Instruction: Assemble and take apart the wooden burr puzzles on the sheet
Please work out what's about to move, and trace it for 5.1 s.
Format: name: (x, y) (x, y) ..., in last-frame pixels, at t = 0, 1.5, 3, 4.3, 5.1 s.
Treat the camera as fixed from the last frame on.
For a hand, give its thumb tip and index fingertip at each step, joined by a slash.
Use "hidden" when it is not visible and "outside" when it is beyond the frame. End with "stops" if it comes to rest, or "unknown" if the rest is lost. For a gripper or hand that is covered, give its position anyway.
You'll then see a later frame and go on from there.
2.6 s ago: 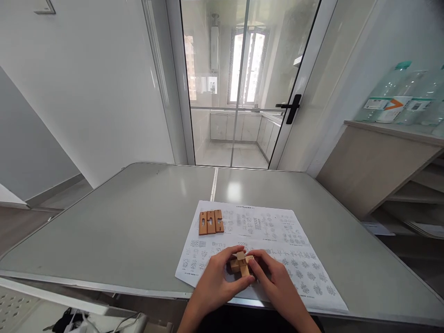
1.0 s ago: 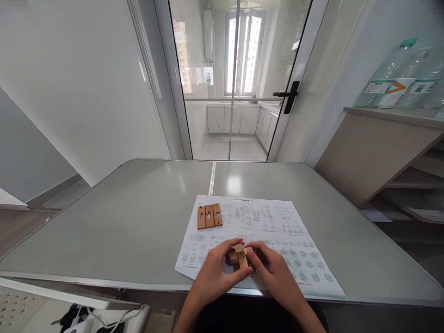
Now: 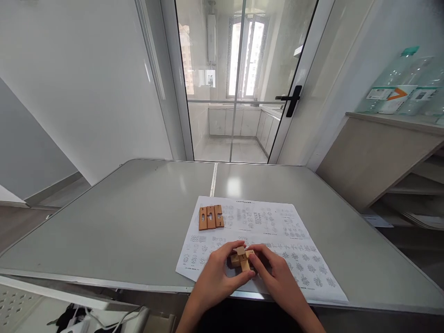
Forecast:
light wooden bar with small notch: (244, 262) (248, 265) (258, 257) (255, 264) (265, 263)
light wooden bar with narrow neck: (242, 258) (243, 258) (250, 251) (243, 253) (244, 254)
left hand: (253, 273)/(247, 244) (255, 273)/(248, 243) (249, 264)/(246, 237) (249, 269)/(243, 234) (251, 271)/(244, 233)
right hand: (250, 254)/(245, 254) (252, 253)/(246, 254) (256, 254)/(249, 249) (254, 244)/(248, 256) (257, 247)/(258, 263)

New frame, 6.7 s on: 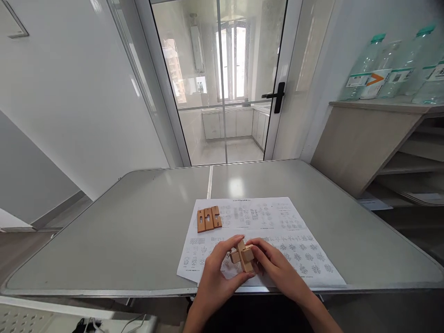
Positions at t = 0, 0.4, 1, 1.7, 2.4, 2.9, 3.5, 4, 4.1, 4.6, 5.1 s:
light wooden bar with small notch: (244, 257) (239, 250) (224, 237) (224, 236) (224, 236) (224, 236) (224, 236) (224, 236) (224, 236) (224, 236) (224, 232)
light wooden bar with narrow neck: (243, 255) (252, 246) (250, 241) (244, 248) (244, 251) (240, 265) (242, 273) (235, 286) (235, 276) (240, 238) (225, 231)
light wooden bar with wide notch: (248, 255) (251, 245) (253, 240) (247, 250) (235, 251) (232, 249) (236, 255) (232, 260) (227, 253) (217, 251) (216, 241)
left hand: (250, 275)/(242, 238) (245, 265)/(235, 233) (230, 244)/(219, 227) (240, 254)/(236, 234) (243, 253)/(244, 246) (236, 245)/(238, 247) (240, 252)/(239, 257) (238, 248)/(234, 255) (231, 242)/(227, 247) (219, 230)/(213, 241) (231, 239)/(221, 223)
right hand: (251, 244)/(244, 250) (258, 239)/(252, 249) (260, 235)/(254, 242) (255, 241)/(249, 246) (249, 251)/(243, 250) (246, 266)/(241, 264) (246, 280)/(246, 274) (250, 291)/(244, 286) (249, 282)/(243, 274) (245, 243)/(246, 242) (244, 252)/(234, 247)

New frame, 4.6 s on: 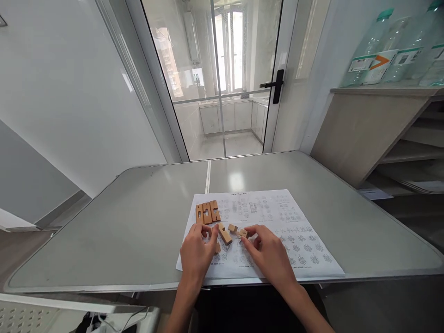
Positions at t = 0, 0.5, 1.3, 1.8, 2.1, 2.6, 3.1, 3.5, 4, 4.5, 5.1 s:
light wooden bar with small notch: (225, 233) (220, 227) (215, 222) (208, 211) stops
light wooden bar with narrow neck: (238, 231) (223, 225) (221, 221) (214, 209) stops
light wooden bar with wide notch: (216, 245) (214, 236) (208, 225) (202, 211) stops
left hand: (217, 224)/(211, 236) (229, 233)/(218, 217) (225, 229)/(219, 211) (215, 214)/(210, 198) (190, 188)/(190, 190) (190, 195)/(186, 198) (187, 204)/(180, 205) (189, 206)/(181, 206) (188, 208)/(183, 208) stops
right hand: (243, 237)/(244, 236) (241, 245)/(231, 241) (242, 243)/(237, 245) (243, 243)/(237, 245) (243, 244)/(237, 246) (243, 245)/(237, 247) stops

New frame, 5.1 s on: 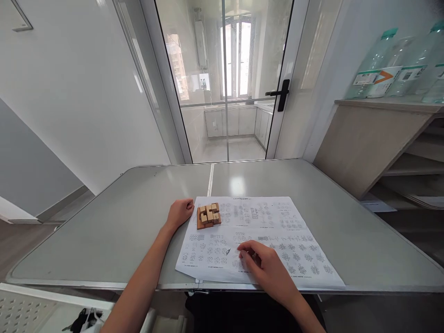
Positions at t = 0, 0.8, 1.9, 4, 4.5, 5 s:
light wooden bar with small notch: (209, 214) (209, 214) (220, 219) (227, 221) stops
light wooden bar with narrow neck: (215, 212) (215, 212) (227, 216) (233, 217) stops
light wooden bar with wide notch: (203, 215) (203, 215) (213, 221) (217, 223) stops
left hand: (190, 209)/(186, 210) (199, 204)/(198, 200) (211, 214)/(205, 193) (201, 202)/(200, 194) (200, 201)/(200, 194) (211, 208)/(213, 203)

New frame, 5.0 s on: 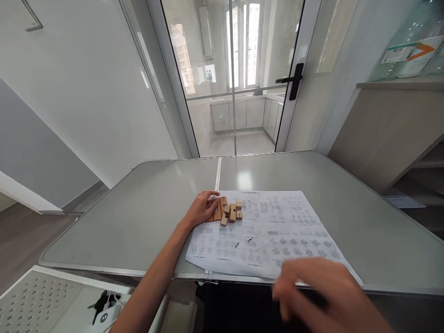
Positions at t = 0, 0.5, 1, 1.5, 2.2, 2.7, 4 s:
brown slotted flat wooden piece: (210, 216) (211, 211) (212, 207) (210, 204) (211, 202) (211, 205) hidden
brown flat wooden piece with C-slot: (217, 211) (215, 207) (217, 205) (215, 201) (213, 199) (215, 200) (215, 204)
brown flat wooden piece with side notch: (223, 203) (222, 204) (223, 204) (219, 199) (217, 195) (221, 197) (224, 200)
left hand: (219, 200)/(222, 195) (226, 208)/(228, 203) (226, 212)/(224, 198) (223, 207)/(219, 191) (223, 205)/(215, 188) (224, 207)/(220, 190) (228, 210)/(227, 190)

